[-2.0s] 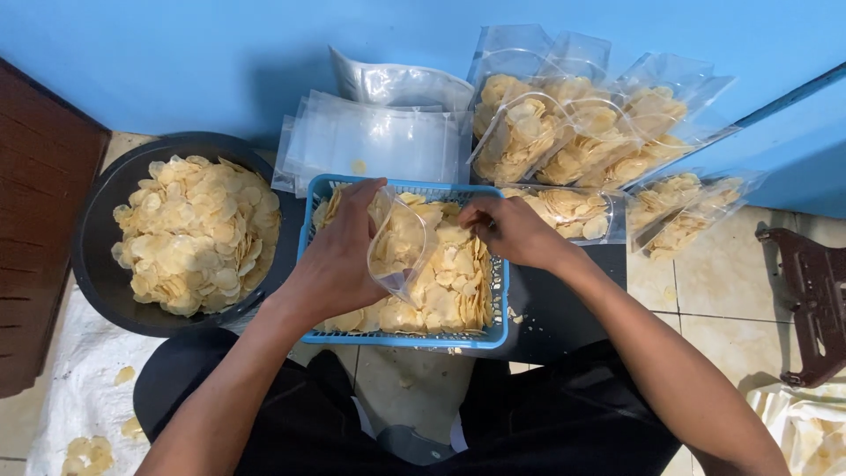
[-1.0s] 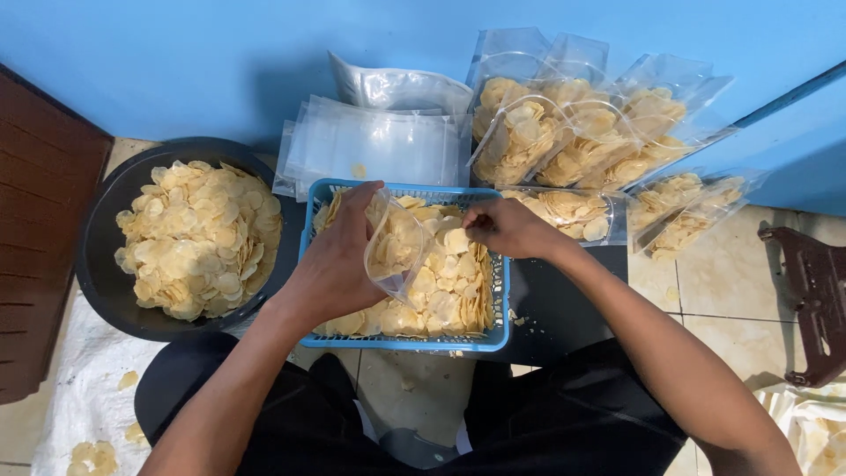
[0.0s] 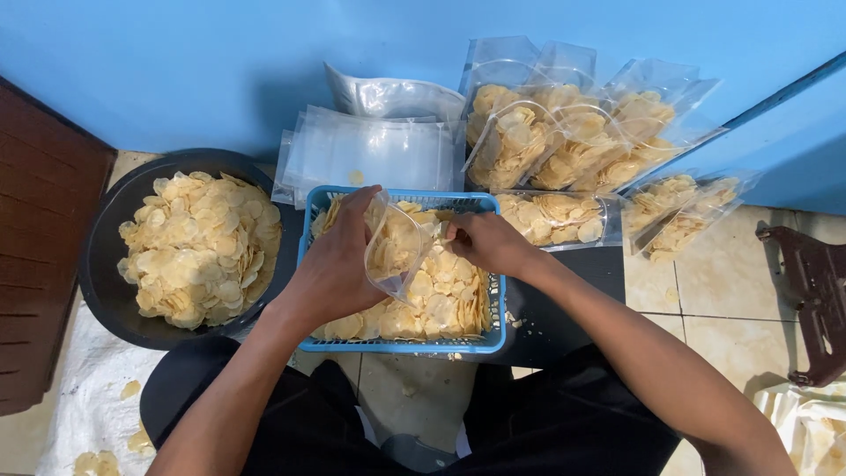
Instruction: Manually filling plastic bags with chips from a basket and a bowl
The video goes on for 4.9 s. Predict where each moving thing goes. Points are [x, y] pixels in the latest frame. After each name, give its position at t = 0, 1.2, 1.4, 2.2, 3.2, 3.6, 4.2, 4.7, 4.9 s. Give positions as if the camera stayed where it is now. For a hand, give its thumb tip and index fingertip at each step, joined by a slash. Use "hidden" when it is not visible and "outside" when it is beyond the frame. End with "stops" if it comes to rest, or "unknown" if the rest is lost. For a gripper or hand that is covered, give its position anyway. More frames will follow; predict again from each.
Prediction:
clear plastic zip bag with chips: [397, 247] [403, 248] [402, 246] [403, 242] [400, 245] [399, 244] [401, 244] [366, 215] [364, 214]
left hand: [402, 281]/[378, 191] [409, 280]/[387, 190] [407, 281]/[385, 192] [410, 277]/[383, 186] [410, 278]/[380, 188] [413, 278]/[384, 187] [410, 279]/[380, 187] [407, 243]/[336, 164] [410, 243]/[337, 166]
right hand: [451, 249]/[449, 238] [442, 253]/[432, 202] [456, 233]/[431, 199] [457, 211]/[446, 199] [474, 205]/[476, 205] [475, 228]/[492, 196] [474, 198]/[474, 196] [457, 263]/[448, 253] [418, 299]/[406, 249]

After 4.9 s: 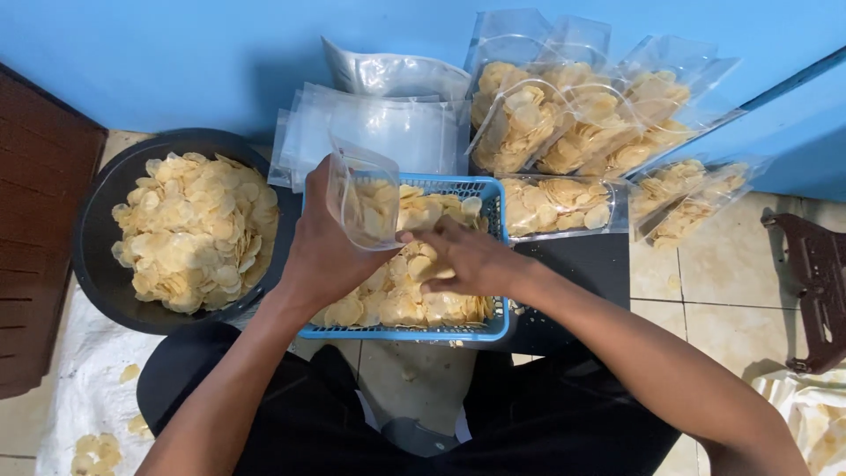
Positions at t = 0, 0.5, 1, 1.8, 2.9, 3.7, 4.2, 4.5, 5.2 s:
clear plastic zip bag with chips: [365, 198] [379, 208] [387, 210] [395, 220] [339, 200] [319, 191] [352, 202] [385, 211] [390, 215]
small bunch of pale yellow chips: hidden [459, 233] [453, 243] [467, 178] hidden hidden hidden hidden hidden
left hand: [414, 229]/[337, 146] [409, 244]/[348, 156] [414, 246]/[356, 159] [420, 261]/[366, 160] [401, 228]/[309, 137] [384, 208]/[316, 154] [406, 235]/[317, 140] [415, 253]/[353, 149] [415, 259]/[359, 156]
right hand: [420, 286]/[408, 235] [454, 253]/[447, 225] [456, 264]/[445, 232] [478, 186]/[483, 149] [454, 297]/[429, 263] [436, 243]/[426, 230] [475, 230]/[463, 223] [478, 233]/[467, 222] [465, 248]/[455, 233]

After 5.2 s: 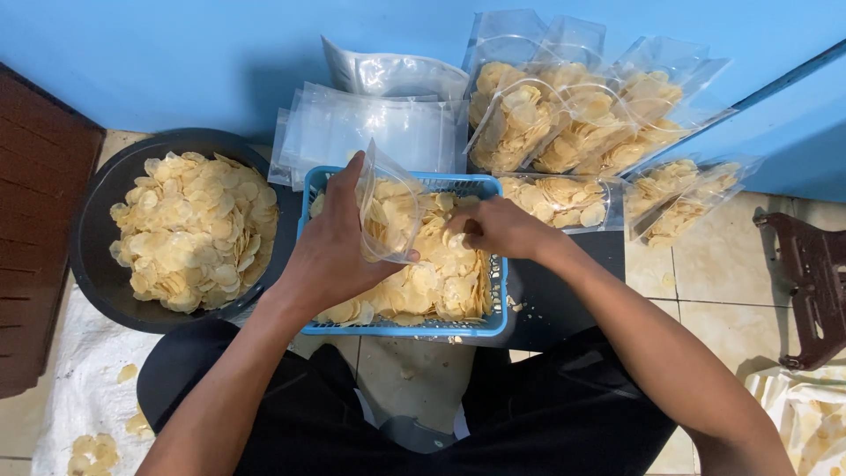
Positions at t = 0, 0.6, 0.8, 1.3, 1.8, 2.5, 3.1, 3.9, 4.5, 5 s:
clear plastic zip bag with chips: [391, 209] [392, 212] [394, 215] [402, 223] [382, 211] [360, 192] [380, 200] [406, 219] [389, 220] [358, 192]
small bunch of pale yellow chips: [457, 238] [464, 246] [470, 239] [439, 205] hidden hidden hidden hidden hidden hidden
small bunch of pale yellow chips: hidden hidden hidden hidden hidden hidden [453, 227] [461, 210] hidden hidden
left hand: [416, 252]/[361, 151] [412, 258]/[366, 156] [414, 262]/[368, 158] [418, 262]/[376, 159] [418, 250]/[359, 142] [414, 228]/[325, 136] [415, 238]/[345, 146] [431, 273]/[384, 160] [431, 252]/[415, 201] [408, 237]/[328, 147]
right hand: [464, 244]/[454, 230] [471, 247]/[459, 226] [475, 233]/[464, 227] [455, 212]/[456, 177] [490, 171]/[477, 154] [443, 234]/[428, 223] [458, 226]/[453, 214] [457, 219]/[468, 189] [474, 224]/[442, 202] [455, 257]/[450, 248]

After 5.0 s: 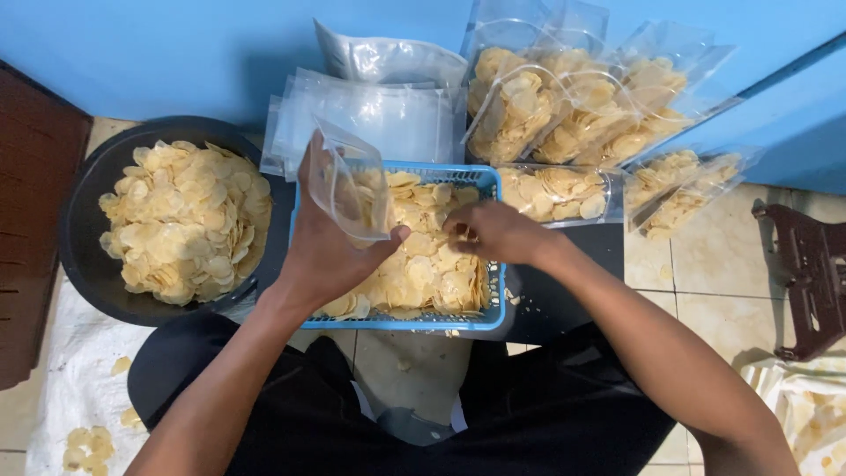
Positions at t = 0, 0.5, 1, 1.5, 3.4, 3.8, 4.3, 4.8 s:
clear plastic zip bag with chips: [352, 185] [354, 186] [363, 187] [365, 190] [401, 195] [385, 229] [420, 241] [370, 208]
right hand: [452, 251]/[448, 241] [467, 230]/[453, 229] [457, 265]/[441, 253] [459, 238]/[467, 231] [425, 258]/[415, 225] [423, 241]/[426, 246] [431, 279]/[440, 214] [465, 227]/[460, 213]

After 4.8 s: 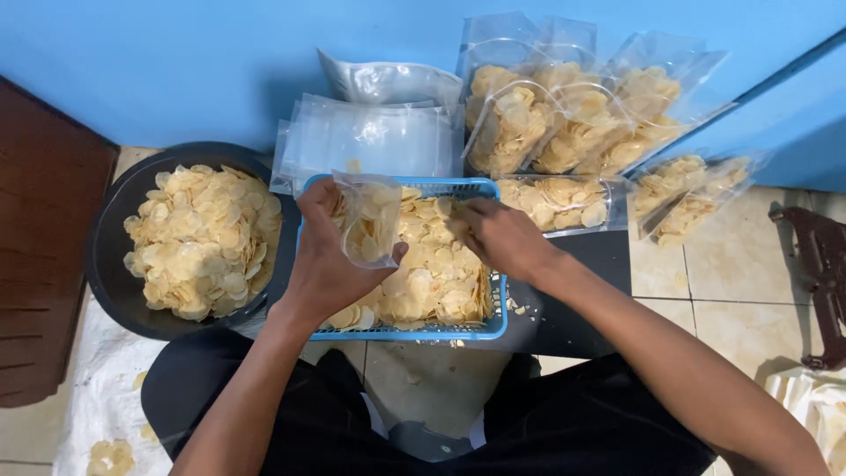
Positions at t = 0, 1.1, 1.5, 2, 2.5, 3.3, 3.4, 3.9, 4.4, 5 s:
clear plastic zip bag with chips: [369, 221] [392, 218] stops
left hand: [402, 245]/[337, 179] [413, 258]/[360, 174] [411, 255]/[355, 174] [412, 258]/[358, 177] stops
right hand: [465, 237]/[461, 223] [464, 216]/[461, 214] [470, 221]/[466, 213] [457, 246]/[450, 243] [463, 214]/[453, 209] [439, 218]/[423, 187] [446, 212]/[427, 190] [470, 235]/[469, 226] [480, 219]/[477, 216] [475, 267]/[473, 253]

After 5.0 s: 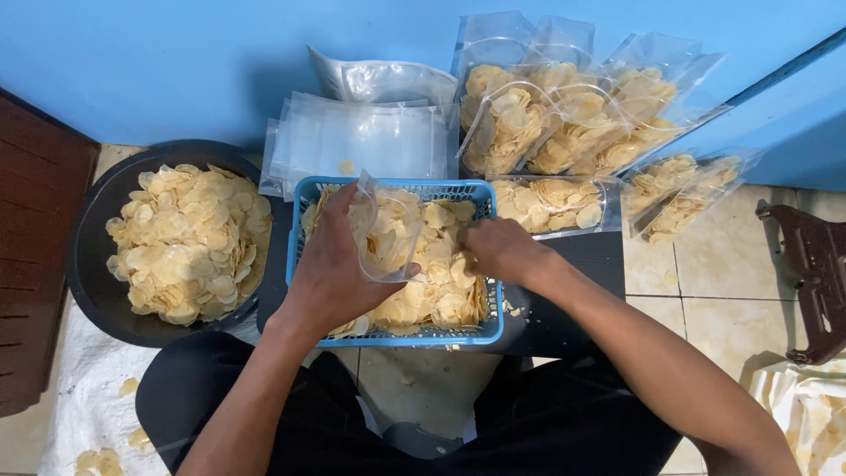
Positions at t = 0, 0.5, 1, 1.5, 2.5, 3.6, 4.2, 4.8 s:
clear plastic zip bag with chips: [386, 229] [385, 230] [388, 230] [391, 234] [347, 207] [380, 225] [349, 233] [328, 204]
small bunch of pale yellow chips: hidden [470, 248] [455, 221] hidden hidden hidden hidden hidden
left hand: [412, 269]/[357, 183] [411, 269]/[356, 183] [412, 270]/[357, 183] [418, 275]/[362, 184] [390, 236]/[299, 156] [426, 271]/[342, 161] [400, 263]/[311, 161] [384, 238]/[284, 163]
right hand: [470, 270]/[468, 255] [475, 240]/[465, 241] [465, 211]/[456, 210] [431, 212]/[419, 176] [468, 247]/[469, 237] [446, 204]/[443, 172] [465, 190]/[456, 197] [428, 246]/[433, 228]

